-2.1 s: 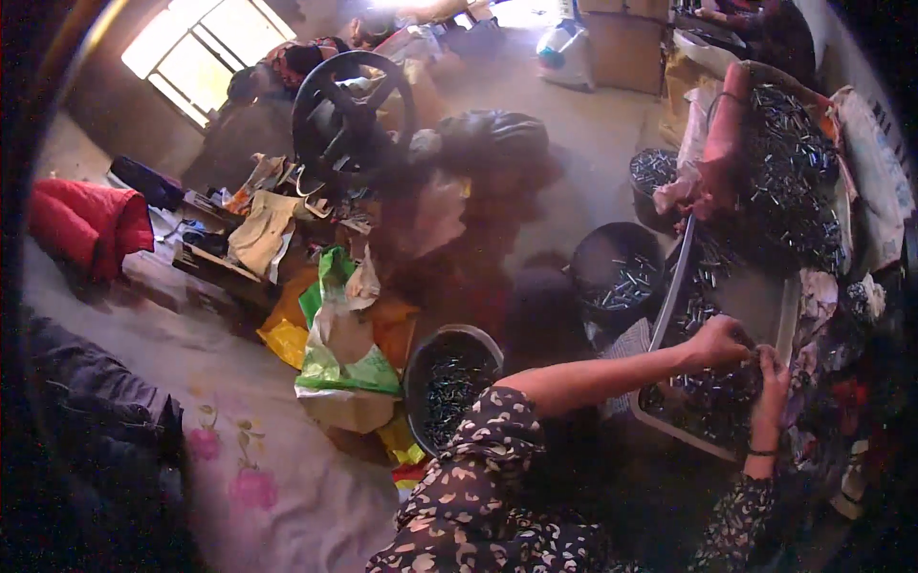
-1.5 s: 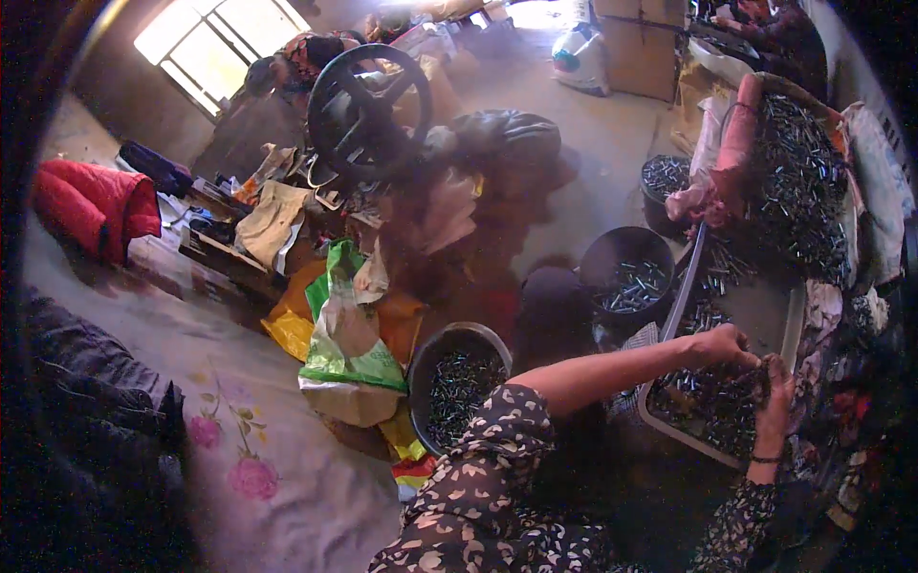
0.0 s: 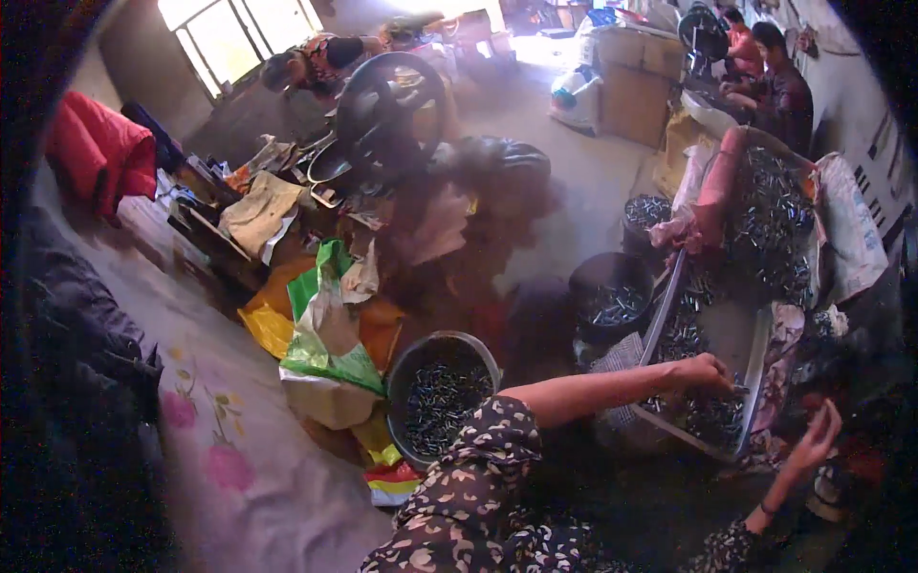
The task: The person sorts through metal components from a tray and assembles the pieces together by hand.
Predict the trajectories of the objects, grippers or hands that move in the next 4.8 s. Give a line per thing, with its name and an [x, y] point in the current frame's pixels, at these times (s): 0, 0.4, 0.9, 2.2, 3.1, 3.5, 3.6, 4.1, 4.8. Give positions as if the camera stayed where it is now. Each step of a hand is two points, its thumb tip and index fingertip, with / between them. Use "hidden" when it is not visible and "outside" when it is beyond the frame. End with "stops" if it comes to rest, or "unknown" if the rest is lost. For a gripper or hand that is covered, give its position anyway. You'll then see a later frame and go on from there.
handful of small shiny metal tubes: [729, 384] [747, 392] [756, 400] [763, 364] [769, 363] [762, 350] [741, 341] [672, 287] [681, 332]
left hand: [729, 388]/[725, 391] [753, 400]/[745, 403] [760, 400]/[754, 403] [767, 365]/[764, 374] [781, 367]/[771, 370] [764, 343]/[762, 345] [742, 330]/[745, 336] [674, 289]/[680, 272] [693, 333]/[695, 329]

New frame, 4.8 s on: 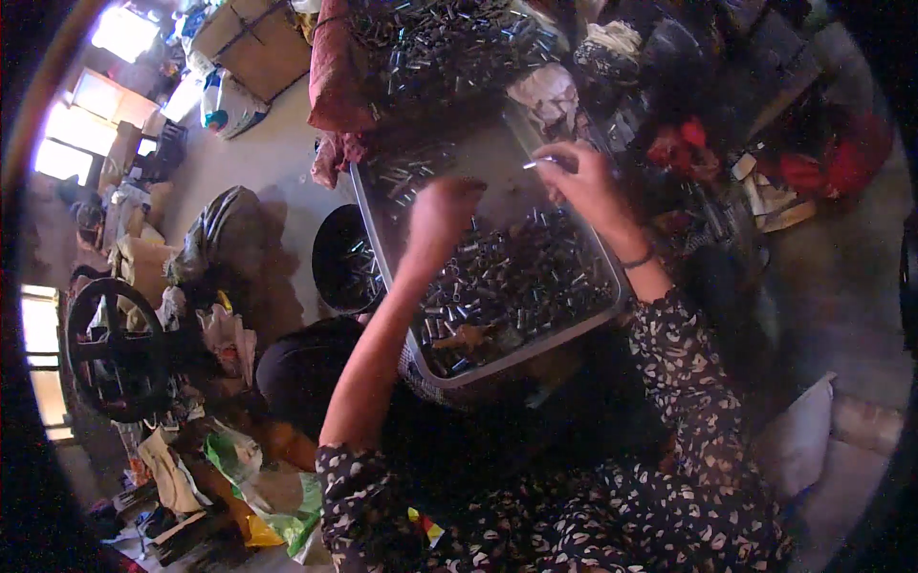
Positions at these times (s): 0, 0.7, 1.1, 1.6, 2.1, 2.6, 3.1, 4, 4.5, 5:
handful of small shiny metal tubes: [466, 205] hidden hidden [486, 213] [481, 229] [486, 226] [486, 229] [486, 233] stops
small shiny metal pin piece: [536, 163] [542, 173] [535, 175] [519, 189] [504, 211] [506, 212] [502, 215] [508, 218] [504, 219] [505, 225]
left hand: [479, 193]/[478, 185] [455, 164]/[448, 157] [460, 161]/[457, 156] [483, 209]/[489, 206] [488, 224]/[490, 224] [485, 220]/[487, 213] [491, 229]/[490, 219] [488, 229]/[491, 222] [487, 235]/[484, 223] [491, 236]/[493, 229]
right hand: [543, 165]/[540, 156] [555, 169]/[546, 166] [547, 169]/[539, 168] [531, 190]/[523, 183] [514, 205]/[510, 205] [515, 200]/[511, 206] [512, 203]/[510, 209] [514, 205]/[512, 211] [510, 210]/[509, 217] [508, 214]/[509, 215]

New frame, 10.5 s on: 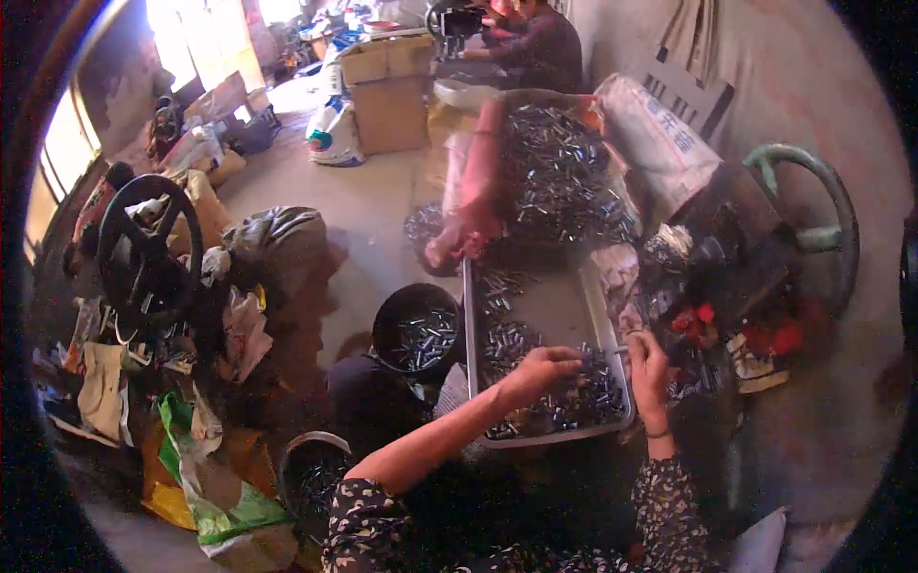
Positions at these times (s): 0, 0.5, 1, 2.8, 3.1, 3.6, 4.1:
green and black press handwheel: [813, 238] [813, 238] [813, 238] [805, 230] [799, 219] [814, 230] [810, 235]
handful of small shiny metal tubes: [575, 361] [580, 357] [578, 364] [635, 305] [638, 301] [653, 304] [529, 302]
small shiny metal pin piece: [622, 348] [644, 336] [591, 359] hidden hidden hidden hidden
left hand: [578, 359]/[584, 362] [582, 357]/[587, 356] [584, 368]/[582, 368] [641, 309]/[639, 308] [650, 298]/[642, 299] [671, 296]/[660, 291] [532, 282]/[540, 280]
right hand: [638, 337]/[635, 338] [646, 336]/[647, 335] [597, 356]/[593, 357] [835, 264]/[844, 266] [833, 250]/[843, 250] [837, 294]/[858, 295] [614, 313]/[614, 299]

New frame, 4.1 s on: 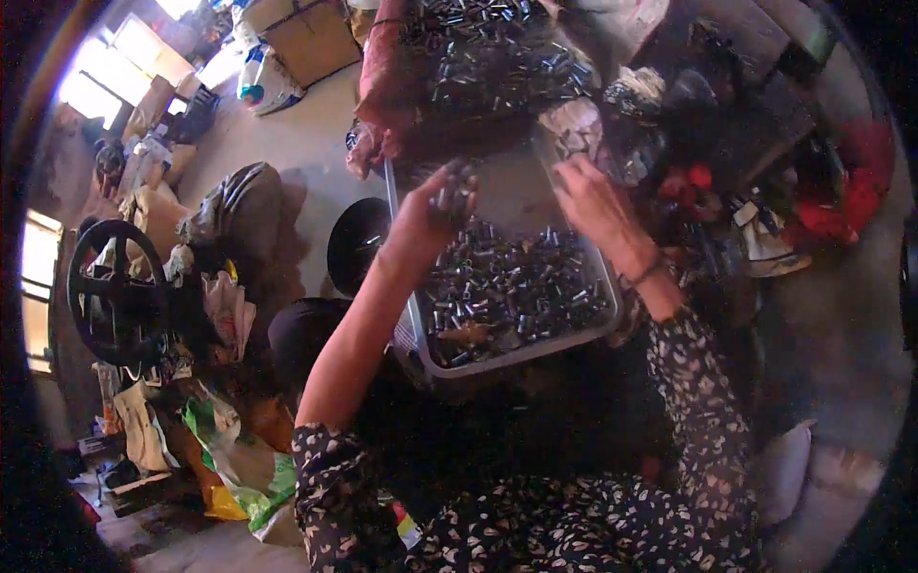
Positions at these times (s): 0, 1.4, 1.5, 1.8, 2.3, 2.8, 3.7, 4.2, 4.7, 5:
handful of small shiny metal tubes: [453, 195] [419, 196] [396, 208] [411, 205] [481, 184] [474, 201] [457, 243] [456, 251] [492, 250] [479, 244]
small shiny metal pin piece: hidden hidden hidden hidden [562, 189] [569, 184] [673, 204] [664, 182] hidden hidden
left hand: [448, 172]/[461, 166] [399, 193]/[407, 183] [396, 191]/[404, 181] [419, 193]/[426, 188] [485, 170]/[485, 162] [518, 156]/[515, 152] [464, 247]/[470, 242] [463, 256]/[469, 249] [495, 254]/[499, 247] [484, 248]/[487, 241]
right hand: [563, 186]/[559, 168] [448, 167]/[447, 162] [441, 168]/[442, 163] [478, 179]/[476, 173] [580, 180]/[569, 178] [581, 185]/[568, 167] [678, 198]/[676, 198] [666, 182]/[673, 184] [689, 183]/[689, 185] [679, 175]/[682, 178]

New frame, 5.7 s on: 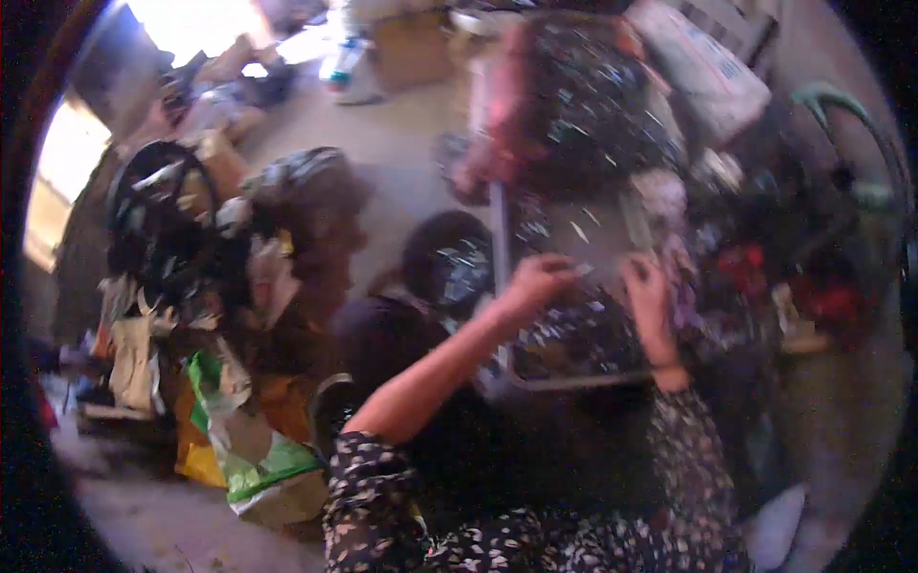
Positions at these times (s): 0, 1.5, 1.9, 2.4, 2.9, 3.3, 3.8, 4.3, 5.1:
handful of small shiny metal tubes: [574, 271] [575, 285] [574, 278] [575, 278] [589, 285] stops
left hand: [578, 274]/[579, 270] [582, 290]/[580, 275] [577, 279]/[577, 275] [579, 282]/[577, 272] [591, 288]/[589, 281] [590, 286]/[584, 288] [592, 292]/[584, 293] [594, 286]/[586, 288] [599, 288]/[588, 293]
right hand: [621, 260]/[621, 257] [597, 273]/[596, 275] [610, 267]/[599, 274] [611, 266]/[600, 275] [614, 273]/[604, 281] [611, 268]/[604, 278] [613, 274]/[603, 284] [614, 270]/[608, 276] [617, 271]/[609, 279]

